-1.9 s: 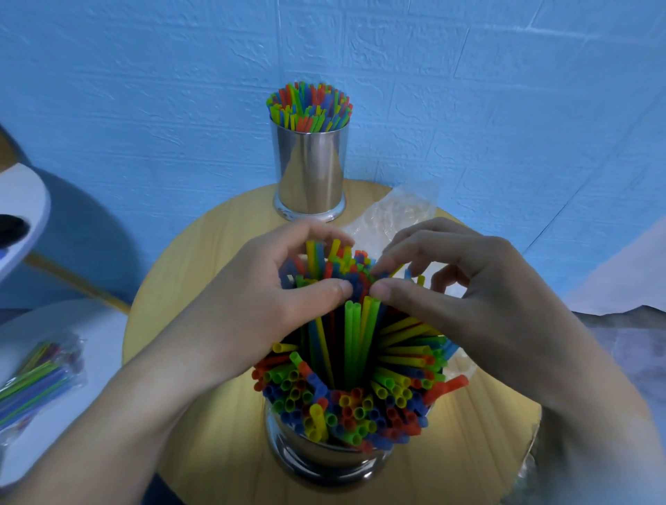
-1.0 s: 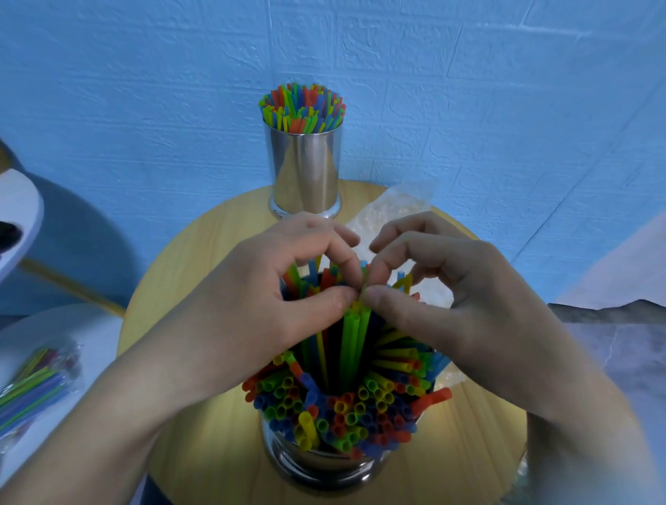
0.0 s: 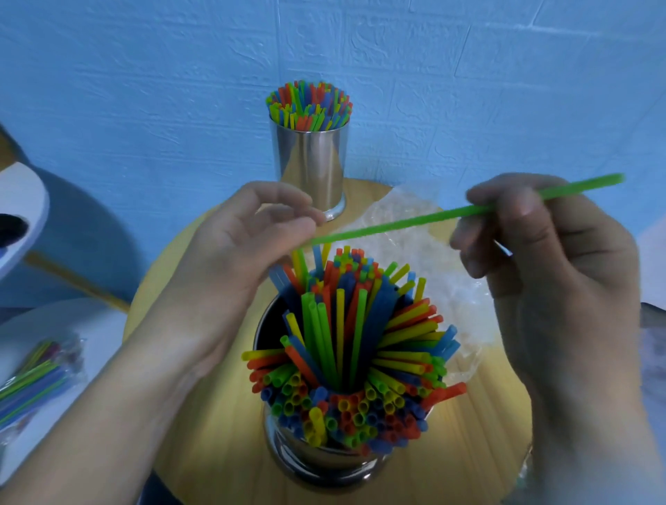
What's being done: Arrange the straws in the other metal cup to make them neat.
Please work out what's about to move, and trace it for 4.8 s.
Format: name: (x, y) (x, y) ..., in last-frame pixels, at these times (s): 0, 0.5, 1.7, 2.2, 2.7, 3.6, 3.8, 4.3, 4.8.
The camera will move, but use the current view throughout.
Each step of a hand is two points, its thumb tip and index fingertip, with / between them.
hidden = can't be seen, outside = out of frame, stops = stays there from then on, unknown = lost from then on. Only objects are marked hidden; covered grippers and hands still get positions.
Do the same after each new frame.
green straw: (463, 211) (402, 287) (378, 317) hidden hidden hidden hidden hidden hidden
red straw: hidden hidden (340, 231) (342, 212) (497, 224) (385, 327) (385, 327) (385, 327) hidden
left hand: (317, 228)/(315, 214) (359, 261)/(376, 262) (344, 181)/(348, 180) (227, 154)/(233, 155) (372, 261)/(374, 234) (366, 264)/(372, 272) (383, 269)/(376, 268) (380, 273)/(375, 269) (383, 258)/(377, 249)
right hand: (521, 186)/(479, 202) (397, 260)/(410, 243) (397, 264)/(381, 267) (398, 264)/(389, 244) (514, 203)/(497, 227) (391, 274)/(389, 260) (396, 284)/(380, 276) (402, 281)/(380, 277) (402, 281)/(383, 277)

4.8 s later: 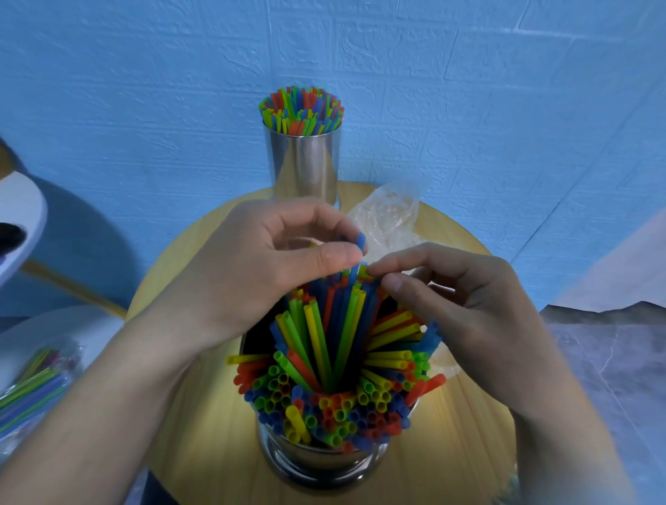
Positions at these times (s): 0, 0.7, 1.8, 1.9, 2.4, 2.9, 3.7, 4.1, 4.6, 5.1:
pair of blue straws: (355, 269) (306, 205) (331, 228) (333, 229) (437, 203) (420, 261) (370, 321) (370, 321) (370, 321) hidden
left hand: (369, 257)/(363, 249) (301, 154)/(310, 127) (235, 169)/(234, 162) (238, 173)/(236, 167) (293, 209)/(292, 207) (333, 291)/(347, 259) (383, 296)/(365, 263) (368, 280)/(363, 272) (370, 285)/(362, 273) (372, 300)/(373, 271)
right hand: (388, 278)/(369, 275) (393, 274)/(372, 273) (372, 287)/(369, 214) (368, 290)/(368, 215) (469, 191)/(452, 196) (418, 225)/(417, 250) (380, 278)/(370, 280) (384, 280)/(374, 280) (383, 283)/(361, 283) (388, 288)/(355, 287)

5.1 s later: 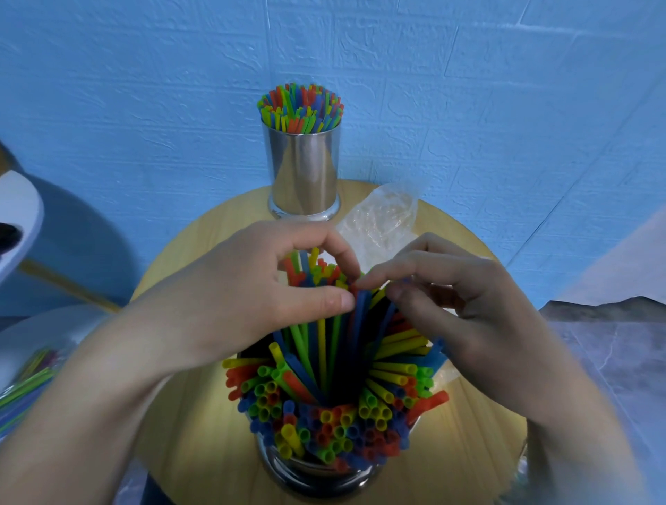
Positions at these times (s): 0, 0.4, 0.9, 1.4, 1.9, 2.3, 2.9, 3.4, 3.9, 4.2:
red straw: hidden (346, 318) (334, 303) (388, 201) (460, 250) (384, 289) (368, 328) hidden hidden hidden
left hand: (374, 302)/(374, 272) (351, 296)/(359, 279) (340, 248)/(339, 243) (241, 159)/(242, 159) (313, 252)/(330, 250) (310, 286)/(327, 263) (332, 284)/(344, 262) (335, 319)/(359, 291) (337, 326)/(363, 292) (347, 322)/(361, 281)
right hand: (389, 289)/(356, 289) (391, 288)/(361, 290) (396, 280)/(369, 281) (423, 268)/(406, 217) (481, 205)/(455, 252) (370, 284)/(379, 219) (377, 294)/(365, 283) (369, 311)/(353, 275) (368, 319)/(354, 299) (368, 309)/(361, 302)

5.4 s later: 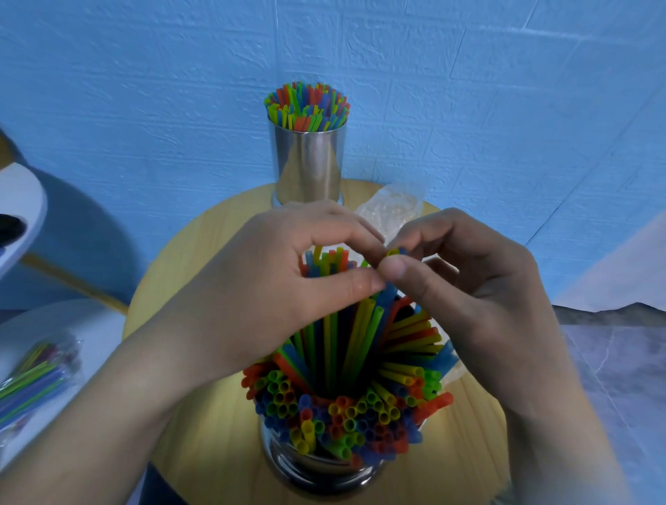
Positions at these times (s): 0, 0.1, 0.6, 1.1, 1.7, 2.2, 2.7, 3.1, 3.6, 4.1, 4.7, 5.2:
yellow straw: (366, 307) (370, 286) (344, 195) (430, 266) (376, 337) hidden hidden hidden hidden hidden hidden hidden
left hand: (390, 277)/(396, 269) (394, 269)/(391, 256) (242, 131)/(239, 141) (328, 244)/(346, 253) (388, 301)/(376, 254) (352, 284)/(377, 255) (337, 308)/(364, 245) (340, 297)/(367, 273) (349, 296)/(361, 241) (404, 313)/(404, 246) (395, 274)/(382, 271) (374, 275)/(379, 241)
right hand: (382, 264)/(397, 266) (385, 265)/(399, 266) (412, 256)/(412, 218) (435, 229)/(429, 259) (399, 270)/(389, 278) (392, 276)/(367, 279) (396, 273)/(380, 283) (428, 254)/(385, 282) (422, 271)/(392, 282) (425, 307)/(396, 302) (401, 272)/(392, 284) (401, 265)/(393, 264)

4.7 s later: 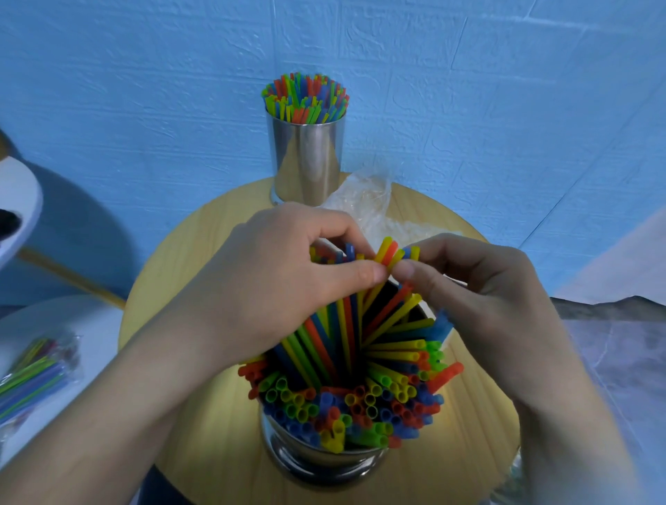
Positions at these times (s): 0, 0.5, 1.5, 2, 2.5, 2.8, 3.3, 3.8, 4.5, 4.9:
blue straw: hidden hidden hidden hidden hidden hidden (399, 274) (380, 240) (518, 227) (459, 259)
metal cup of colorful straws: (334, 381) (334, 382) (334, 383) (329, 382) (338, 387) (342, 392) stops
left hand: (395, 268)/(382, 265) (374, 268)/(378, 234) (322, 300)/(352, 274) (323, 268)/(331, 251) (317, 275)/(318, 205) (400, 309)/(392, 229) (412, 280)/(405, 271) (368, 195)/(387, 182) (373, 228)/(376, 208) (404, 290)/(413, 276)
right hand: (401, 265)/(392, 278) (401, 258)/(393, 257) (378, 292)/(375, 277) (398, 262)/(380, 274) (419, 268)/(399, 272) (411, 259)/(392, 269) (418, 267)/(410, 270) (421, 257)/(418, 271) (577, 186)/(532, 218) (444, 249)/(436, 250)

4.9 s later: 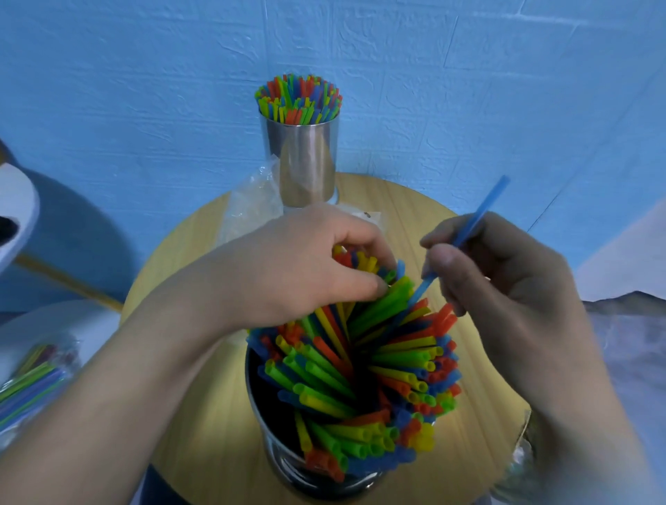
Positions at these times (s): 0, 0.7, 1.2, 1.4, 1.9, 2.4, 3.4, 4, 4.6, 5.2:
blue straw: (447, 255) (398, 293) (380, 323) stops
green straw: (387, 281) (339, 204) (404, 211) (485, 213) (427, 253) (388, 290) hidden hidden hidden hidden
pair of blue straws: hidden hidden hidden hidden hidden hidden (370, 277) (372, 262) (365, 250) (322, 208)
left hand: (396, 288)/(404, 273) (329, 129)/(346, 122) (279, 143)/(280, 153) (333, 202)/(338, 206) (370, 258)/(384, 255) (363, 270)/(389, 263) (382, 295)/(389, 272) (390, 280)/(391, 265) (376, 215)/(381, 208) (274, 110)/(282, 94)
right hand: (433, 246)/(425, 248) (434, 247)/(412, 243) (437, 247)/(433, 227) (544, 203)/(512, 200) (422, 246)/(406, 248) (429, 245)/(404, 218) (398, 275)/(386, 289) (399, 280)/(388, 290) (397, 276)/(379, 280) (396, 282)/(379, 284)

